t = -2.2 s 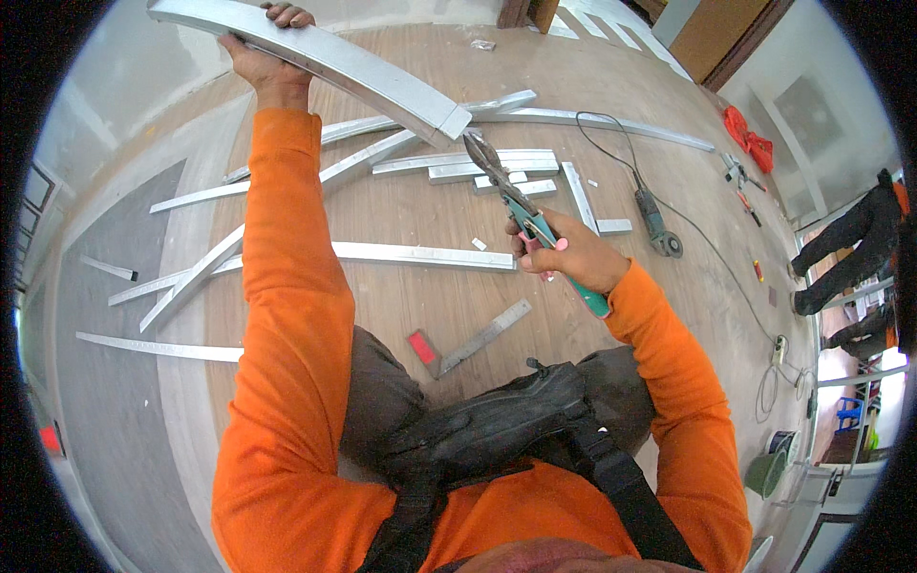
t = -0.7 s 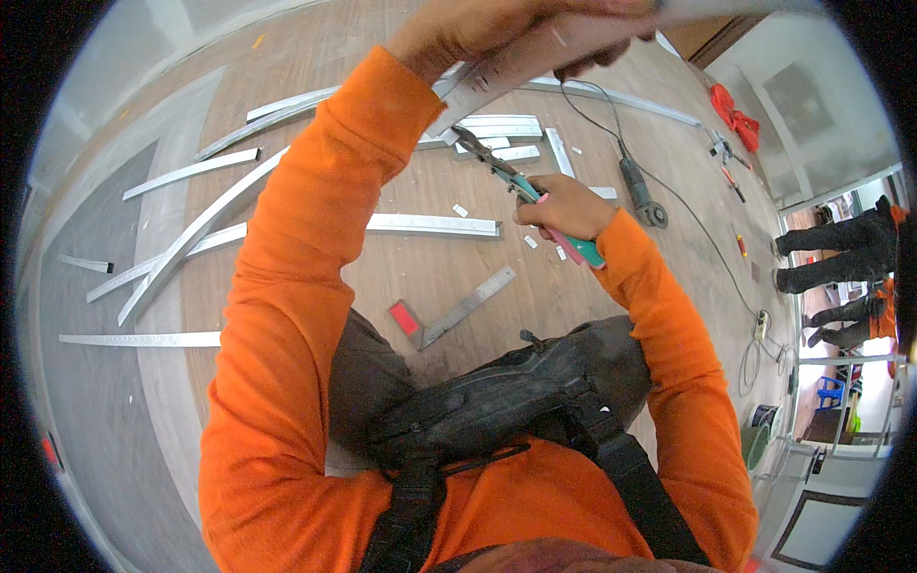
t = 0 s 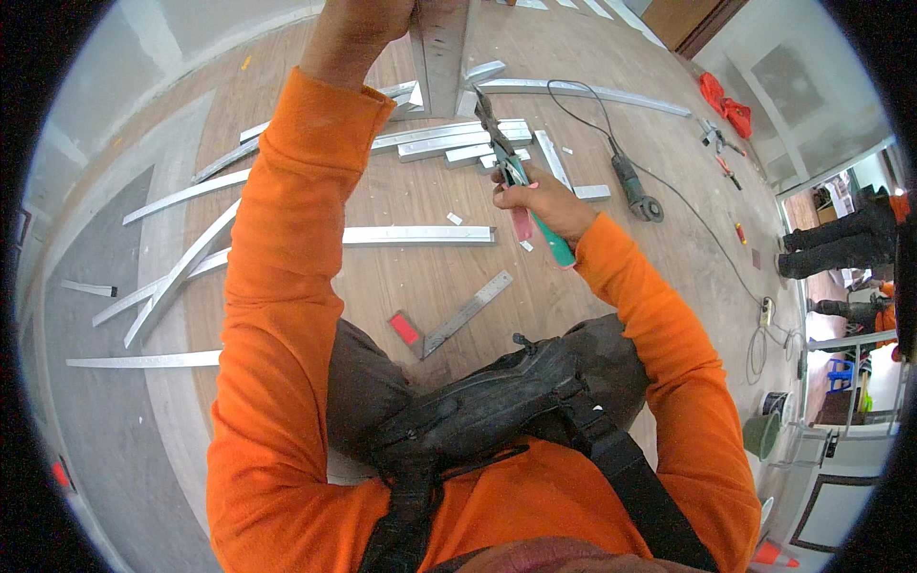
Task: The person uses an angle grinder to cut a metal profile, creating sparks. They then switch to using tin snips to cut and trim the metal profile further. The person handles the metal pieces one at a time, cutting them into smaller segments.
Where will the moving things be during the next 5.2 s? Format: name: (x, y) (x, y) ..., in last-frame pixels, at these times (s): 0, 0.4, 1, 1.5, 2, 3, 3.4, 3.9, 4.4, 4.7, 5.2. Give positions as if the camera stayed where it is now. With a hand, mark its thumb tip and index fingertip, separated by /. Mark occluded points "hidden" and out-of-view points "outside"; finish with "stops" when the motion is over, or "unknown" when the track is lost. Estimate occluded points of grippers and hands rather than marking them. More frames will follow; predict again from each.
green and pink tin snips: (513, 169) (511, 161) (523, 151) (526, 151) (529, 152) (530, 152) (538, 148) (537, 146) (541, 143) stops
silver square metal profile: (441, 21) (443, 26) (454, 23) (491, 25) (503, 37) (474, 28) (474, 25) (472, 30) (470, 34) (467, 32) (479, 31)
right hand: (497, 196)/(496, 185) (495, 187)/(495, 182) (499, 172)/(502, 178) (498, 167)/(505, 168) (505, 174)/(516, 172) (502, 169)/(516, 166) (510, 167)/(518, 171) (509, 166)/(519, 160) (522, 161)/(515, 162) (519, 162)/(529, 157) (519, 158)/(527, 156)

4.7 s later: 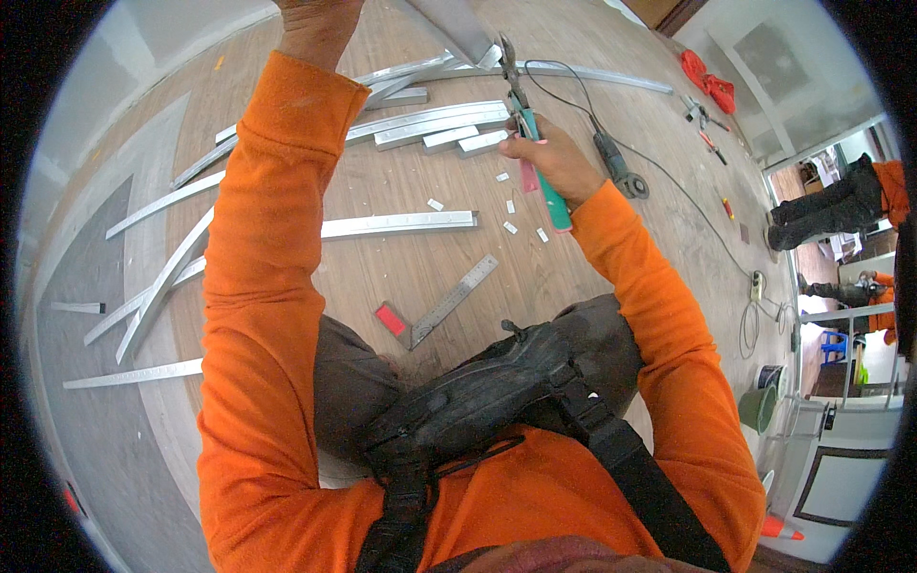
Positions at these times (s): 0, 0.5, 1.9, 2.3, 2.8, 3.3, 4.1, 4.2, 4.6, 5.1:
green and pink tin snips: (526, 123) (525, 121) (516, 130) (522, 123) (526, 123) (547, 114) (559, 105) (558, 102) (554, 111) (537, 118)
silver square metal profile: (434, 10) (446, 9) (424, 1) (442, 8) (456, 18) outside outside outside outside (319, 16)
right hand: (499, 144)/(509, 138) (498, 139)/(507, 137) (486, 146)/(500, 137) (488, 136)/(503, 132) (498, 135)/(517, 140) (525, 139)/(522, 127) (524, 131)/(536, 133) (526, 129)/(537, 129) (521, 137)/(530, 112) (506, 156)/(523, 120)

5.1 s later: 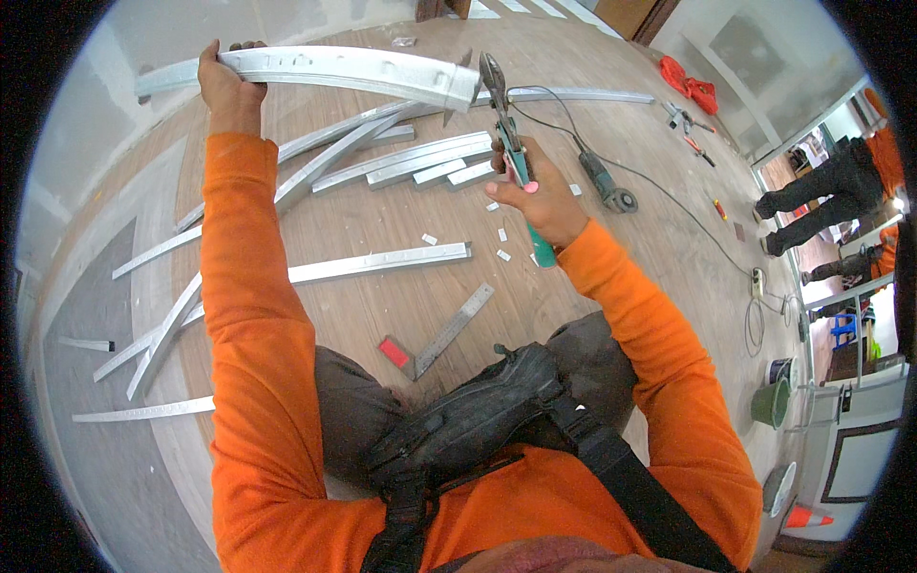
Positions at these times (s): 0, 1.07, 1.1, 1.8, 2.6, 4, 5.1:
green and pink tin snips: (513, 149) (504, 144) (505, 144) (509, 147) (513, 146) (563, 166) (592, 164)
silver square metal profile: (304, 64) (306, 58) (308, 57) (298, 58) (297, 56) (664, 227) hidden
left hand: (213, 47)/(228, 48) (218, 54)/(230, 54) (217, 54)/(230, 55) (214, 51)/(224, 57) (219, 47)/(225, 57) (610, 232)/(609, 237) (341, 340)/(337, 328)
right hand: (485, 188)/(501, 152) (475, 172)/(498, 151) (475, 172)/(498, 153) (479, 175)/(494, 161) (482, 172)/(499, 170) (545, 213)/(567, 180) (567, 185)/(566, 176)

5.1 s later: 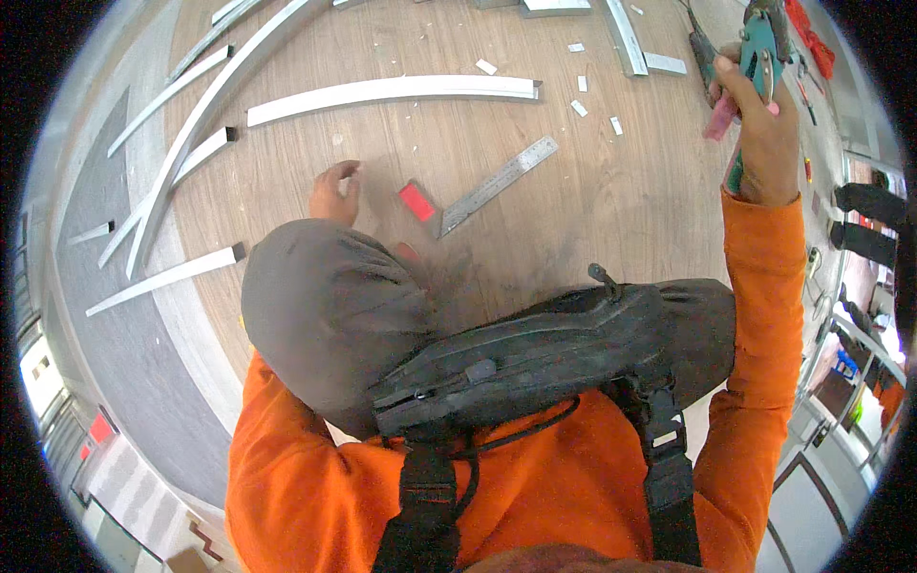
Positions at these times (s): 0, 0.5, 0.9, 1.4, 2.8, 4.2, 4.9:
green and pink tin snips: (759, 60) (754, 93) (718, 69) (580, 49) (582, 43) (596, 42) (589, 42)
silver square metal profile: (384, 89) (392, 84) outside hidden hidden hidden hidden
left hand: (355, 178)/(352, 163) (377, 70)/(384, 88) outside unknown
right hand: (719, 65)/(716, 53) (714, 106)/(725, 88) (687, 92)/(692, 71) (570, 117)/(564, 70) (572, 107)/(566, 59) (580, 96)/(572, 59) (580, 104)/(563, 63)

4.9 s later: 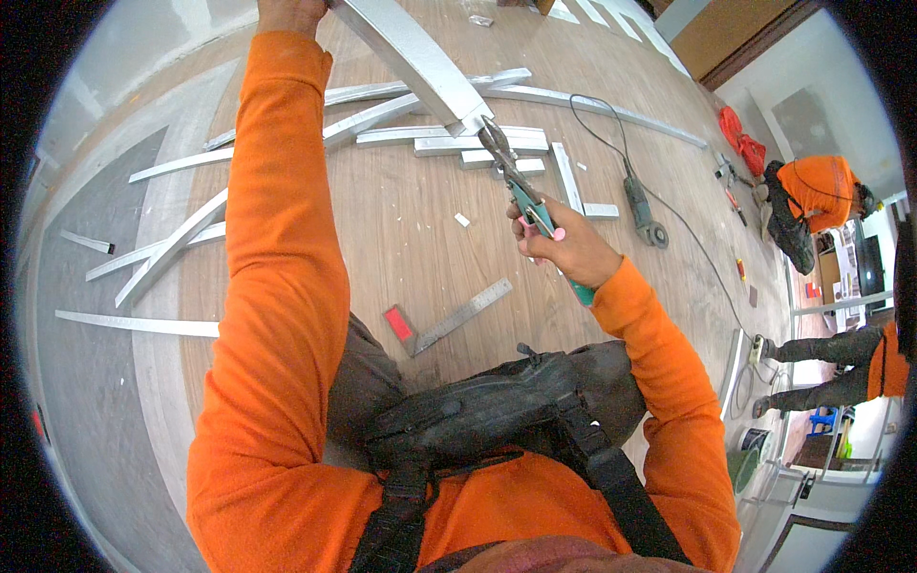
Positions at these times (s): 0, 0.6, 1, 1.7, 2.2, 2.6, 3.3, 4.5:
green and pink tin snips: (530, 205) (523, 206) (533, 216) (530, 206) (536, 202) (537, 196) (538, 198) (587, 163)
silver square metal profile: (380, 21) (406, 26) (545, 38) (354, 16) (397, 20) (403, 26) (437, 34) outside
right hand: (522, 246)/(514, 219) (517, 236)/(525, 232) (523, 245)/(531, 245) (525, 247)/(519, 214) (521, 241)/(522, 211) (526, 235)/(524, 208) (530, 225)/(541, 218) (563, 186)/(556, 185)

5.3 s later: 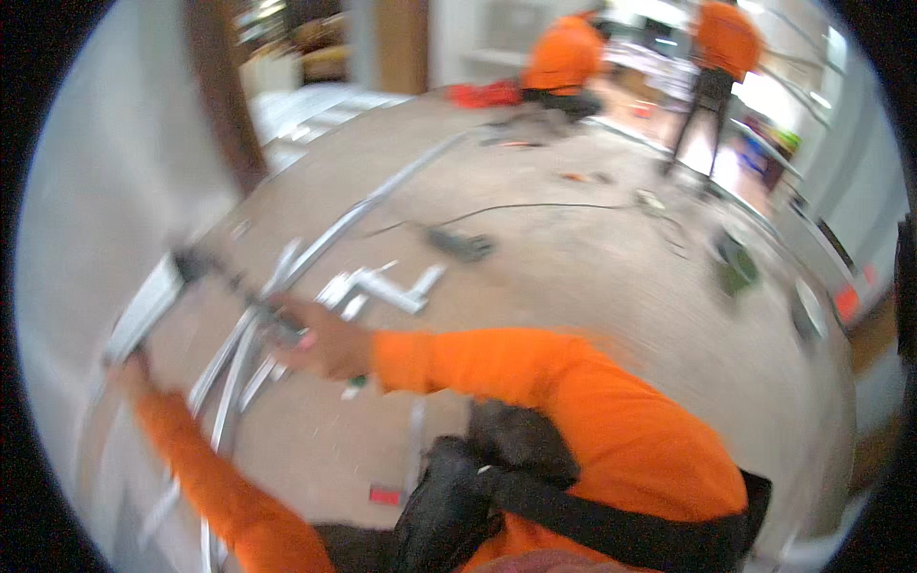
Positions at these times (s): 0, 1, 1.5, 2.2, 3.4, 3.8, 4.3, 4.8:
green and pink tin snips: (279, 322) (291, 288) (342, 261) (384, 211) (349, 322) (335, 345) (275, 321) (307, 274)
silver square metal profile: (140, 315) (154, 319) (195, 293) (159, 313) (148, 340) (129, 339) (155, 287) (167, 284)
left hand: (115, 345)/(115, 333) (152, 303)/(162, 297) (171, 300)/(176, 295) (122, 314)/(122, 304) (75, 355)/(90, 327) (85, 372)/(94, 338) (117, 345)/(119, 310) (124, 320)/(136, 296)
right hand: (275, 356)/(271, 323) (308, 318)/(304, 280) (330, 300)/(328, 264) (367, 240)/(360, 219) (361, 355)/(353, 335) (350, 375)/(334, 341) (279, 371)/(275, 355) (303, 316)/(294, 279)

